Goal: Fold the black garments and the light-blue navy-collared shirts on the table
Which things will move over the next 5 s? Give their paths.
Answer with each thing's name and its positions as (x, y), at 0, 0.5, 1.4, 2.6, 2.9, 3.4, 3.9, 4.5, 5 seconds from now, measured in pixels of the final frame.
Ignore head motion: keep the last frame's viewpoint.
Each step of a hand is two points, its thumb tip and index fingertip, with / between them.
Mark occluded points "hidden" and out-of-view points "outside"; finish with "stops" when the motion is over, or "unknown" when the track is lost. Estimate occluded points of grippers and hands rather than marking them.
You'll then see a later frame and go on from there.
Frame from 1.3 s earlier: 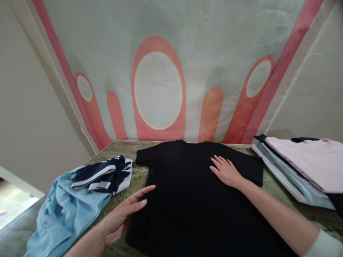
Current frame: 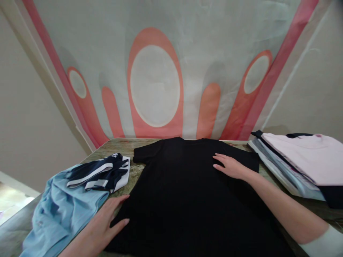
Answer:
black T-shirt: (191, 189) (193, 188) (195, 158) (196, 182) (195, 181) (193, 175) (194, 179) (193, 182) (191, 185)
left hand: (127, 217)/(129, 196) (194, 256)/(208, 244) (149, 152)/(155, 147) unknown
right hand: (215, 164)/(214, 156) (242, 173)/(241, 169) (240, 137)/(238, 133) (303, 234)/(285, 231) (232, 178)/(226, 175) (212, 154)/(213, 150) (203, 149)/(207, 143) (228, 153)/(229, 149) (237, 155)/(237, 150)

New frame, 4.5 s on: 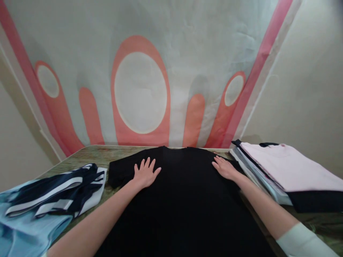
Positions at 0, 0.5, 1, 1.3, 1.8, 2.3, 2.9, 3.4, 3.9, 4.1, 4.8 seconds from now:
black T-shirt: (178, 195) (176, 199) (178, 199) (177, 200) (176, 200) (175, 197) (175, 199) (175, 197) (173, 197) (173, 197) (174, 201)
left hand: (161, 168)/(155, 160) (126, 166)/(121, 161) (123, 162)/(125, 156) (146, 164)/(145, 156) (172, 171)/(167, 161) (215, 181)/(209, 168) (212, 180)/(215, 176) (200, 157)/(204, 158) (195, 156)/(199, 156) (195, 158)/(195, 155) (191, 150)/(196, 149)
right hand: (212, 163)/(213, 158) (221, 165)/(220, 159) (221, 165)/(220, 159) (221, 164)/(220, 159) (222, 163)/(222, 158) (225, 163)/(225, 156) (226, 167)/(223, 158) (222, 154)/(221, 148) (218, 184)/(218, 184) (247, 238)/(251, 234) (258, 244)/(262, 252)

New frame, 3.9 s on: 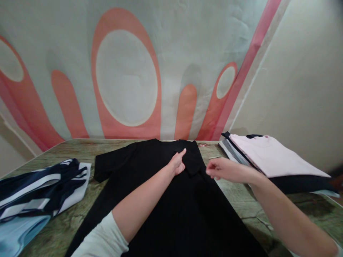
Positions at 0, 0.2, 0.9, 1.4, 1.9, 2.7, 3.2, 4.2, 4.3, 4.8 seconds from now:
left hand: (186, 148)/(190, 148) (186, 151)/(186, 148) (182, 142)/(187, 142) (174, 146)/(181, 147) (177, 147)/(169, 141) (174, 153)/(176, 149) (171, 150)/(173, 145) (171, 151)/(172, 146) (172, 150)/(173, 146) (179, 168)/(181, 158)
right hand: (207, 174)/(207, 174) (232, 221)/(236, 218) (241, 226)/(245, 233) (206, 228)/(210, 235) outside (193, 143)/(190, 137) (190, 140)/(188, 141) (183, 154)/(184, 148) (183, 154)/(184, 147) (185, 152)/(185, 146)

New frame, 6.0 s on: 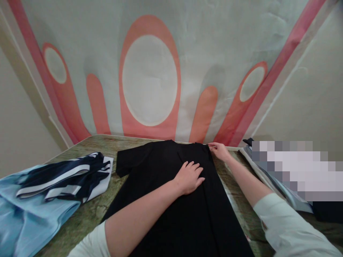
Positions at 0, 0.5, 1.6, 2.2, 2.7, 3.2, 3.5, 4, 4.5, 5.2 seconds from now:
left hand: (205, 179)/(204, 169) (197, 176)/(201, 174) (186, 162)/(185, 153) (187, 163)/(186, 157) (186, 162)/(182, 153) (186, 162)/(184, 153) (193, 167)/(189, 149) (193, 168)/(187, 147) (187, 160)/(184, 150) (201, 181)/(200, 172)
right hand: (211, 147)/(208, 145) (207, 147)/(205, 145) (206, 162)/(204, 162) (210, 164)/(210, 164) unknown

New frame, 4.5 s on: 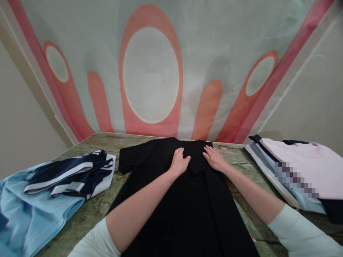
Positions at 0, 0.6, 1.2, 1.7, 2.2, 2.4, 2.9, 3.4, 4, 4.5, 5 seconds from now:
black T-shirt: (179, 188) (178, 188) (178, 188) (179, 189) (176, 190) (177, 190) (189, 188) (191, 188) (190, 188) (187, 190) (190, 186)
left hand: (190, 157)/(186, 147) (204, 179)/(203, 169) (207, 180)/(208, 166) (202, 176)/(203, 167) (141, 154)/(138, 149) (138, 156)/(131, 150) (141, 154)/(138, 147) (188, 176)/(188, 164) (145, 150)/(142, 143) unknown
right hand: (204, 153)/(204, 147) (206, 152)/(205, 148) (204, 153)/(206, 146) (202, 158)/(203, 151) (197, 164)/(195, 154) (200, 163)/(197, 154) (217, 152)/(212, 150) (213, 167)/(209, 165) (198, 185)/(191, 182) (126, 249)/(115, 248) (139, 242)/(140, 243)

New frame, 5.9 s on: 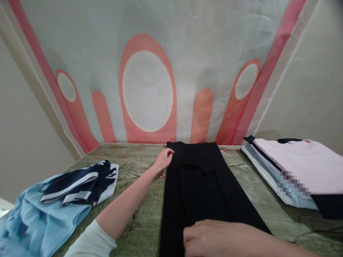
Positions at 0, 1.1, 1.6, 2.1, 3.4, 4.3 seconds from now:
black T-shirt: (203, 191) (202, 186) (201, 184) (203, 188) (204, 194) (203, 196)
left hand: (173, 155)/(175, 153) (179, 171)/(177, 161) (176, 151)/(176, 147) (178, 153)/(177, 148) (179, 165)/(177, 156) (174, 161)/(174, 155)
right hand: outside (199, 151)/(199, 148) (200, 155)/(197, 151) (200, 156)/(197, 156) (203, 161)/(200, 158) (212, 170)/(209, 169)

